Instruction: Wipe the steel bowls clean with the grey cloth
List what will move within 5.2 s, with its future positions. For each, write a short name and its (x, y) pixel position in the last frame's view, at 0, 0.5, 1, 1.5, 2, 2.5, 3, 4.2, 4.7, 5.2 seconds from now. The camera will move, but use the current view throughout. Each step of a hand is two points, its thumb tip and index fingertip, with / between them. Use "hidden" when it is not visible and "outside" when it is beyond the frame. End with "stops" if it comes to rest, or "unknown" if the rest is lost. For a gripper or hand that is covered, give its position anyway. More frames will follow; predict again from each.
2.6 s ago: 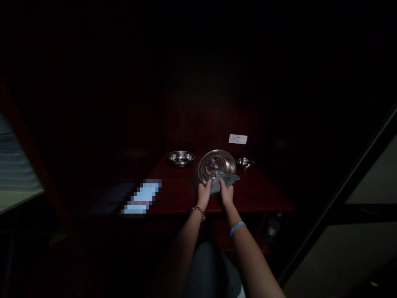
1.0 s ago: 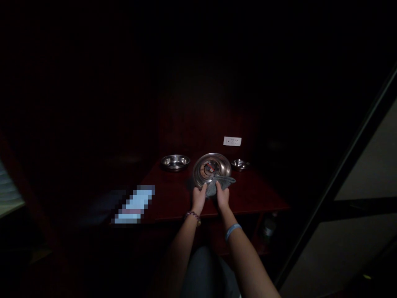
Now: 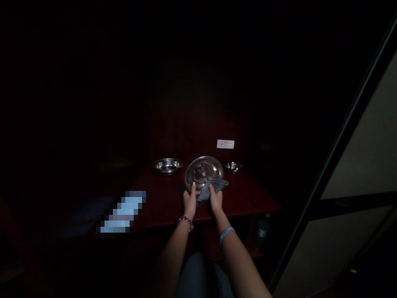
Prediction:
left hand: (195, 183)/(196, 184) (201, 187)/(199, 184) (200, 188)/(200, 185) (200, 188)/(200, 186) (200, 188)/(199, 185) (200, 187)/(200, 185) (201, 187)/(201, 185) (199, 187)/(202, 187) (193, 184)/(197, 184) (187, 183)/(188, 184)

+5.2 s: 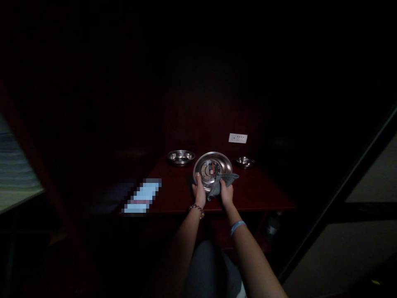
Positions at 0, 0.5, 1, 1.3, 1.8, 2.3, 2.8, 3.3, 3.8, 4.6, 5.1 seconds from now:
large steel bowl: (213, 171) (215, 169) (217, 168) (216, 168) (219, 168) (218, 167) (213, 168) (221, 167) (218, 167) stops
left hand: (198, 174)/(200, 175) (206, 176)/(204, 171) (211, 180)/(207, 177) (206, 177)/(206, 176) (216, 180)/(215, 177) (212, 181)/(213, 180) (202, 175)/(205, 174) (214, 178)/(213, 175) (208, 177)/(210, 177) (212, 179)/(211, 176) (212, 180)/(211, 176)

